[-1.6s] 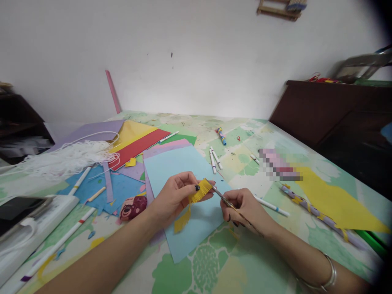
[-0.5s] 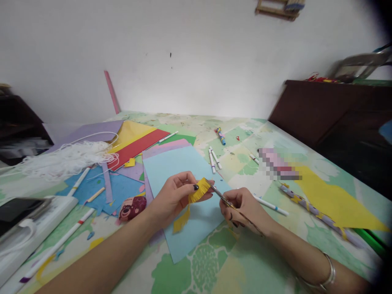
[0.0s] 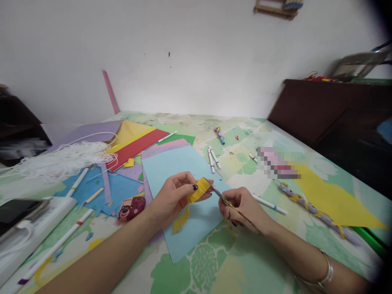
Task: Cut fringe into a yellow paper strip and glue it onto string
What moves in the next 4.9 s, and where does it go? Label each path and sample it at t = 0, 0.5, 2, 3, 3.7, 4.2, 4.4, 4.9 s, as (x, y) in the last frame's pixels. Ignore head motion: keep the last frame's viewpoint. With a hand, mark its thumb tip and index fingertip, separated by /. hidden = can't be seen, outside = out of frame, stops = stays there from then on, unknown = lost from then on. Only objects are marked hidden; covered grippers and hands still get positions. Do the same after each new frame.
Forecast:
yellow fringed paper strip: (194, 197) (193, 197) (193, 196) (194, 197) (188, 203) (198, 213) (200, 219) (187, 212)
gold-handled scissors: (228, 203) (228, 203) (228, 203) (228, 204) (230, 195) (229, 197) (227, 200) (228, 206)
left hand: (201, 187)/(196, 189) (201, 185)/(196, 188) (199, 187)/(193, 189) (201, 187)/(194, 190) (204, 188)/(195, 192) (213, 207)/(203, 207) (217, 207)/(212, 206) (200, 188)/(199, 189)
right hand: (218, 215)/(225, 216) (219, 214)/(226, 216) (216, 215)/(224, 215) (216, 214)/(225, 216) (216, 203)/(221, 205) (218, 204)/(215, 204) (218, 210)/(215, 211) (214, 215)/(222, 222)

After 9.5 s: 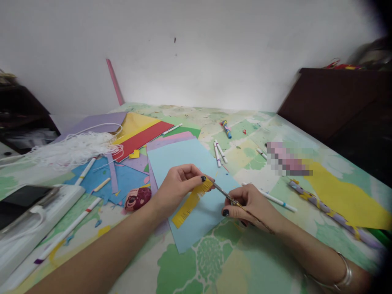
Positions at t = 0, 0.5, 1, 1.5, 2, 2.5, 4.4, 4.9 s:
yellow fringed paper strip: (191, 203) (190, 202) (191, 202) (190, 202) (190, 202) (190, 201) (196, 213) (196, 213)
gold-handled scissors: (234, 202) (234, 202) (234, 202) (234, 202) (235, 202) (244, 188) (256, 185) (256, 185)
left hand: (209, 178)/(204, 180) (208, 177)/(204, 181) (209, 178)/(204, 180) (209, 177)/(204, 180) (209, 177)/(204, 178) (207, 174)/(202, 179) (106, 168)/(106, 161) unknown
right hand: (221, 215)/(233, 217) (218, 216)/(232, 216) (219, 217)/(234, 217) (219, 216)/(237, 218) (220, 214)/(236, 216) (229, 191)/(235, 191) unknown

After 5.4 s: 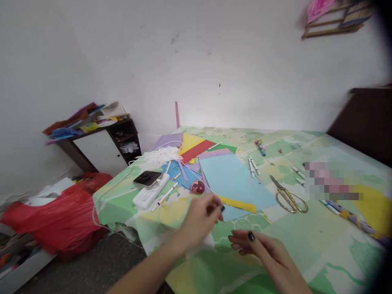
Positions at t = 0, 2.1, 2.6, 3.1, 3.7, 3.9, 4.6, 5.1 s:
gold-handled scissors: (286, 195) (290, 196) (251, 255) (219, 240) (267, 212) (273, 209) (238, 195) (203, 165)
length of white string: (199, 181) (212, 251) (194, 260) (191, 259) (181, 246) (177, 214) (176, 167) (185, 136)
left hand: (219, 208)/(222, 209) (211, 277)/(218, 270) (196, 288)/(202, 285) (193, 289)/(199, 287) (181, 239)/(185, 237) (182, 215)/(182, 214) (183, 175)/(180, 170) (188, 132)/(192, 132)
right hand: (243, 230)/(228, 235) (287, 199)/(295, 203) (250, 267)/(245, 268) (214, 257)/(219, 260) (256, 218)/(256, 217) (261, 216)/(265, 217) (228, 197)/(235, 204) (199, 171)/(206, 169)

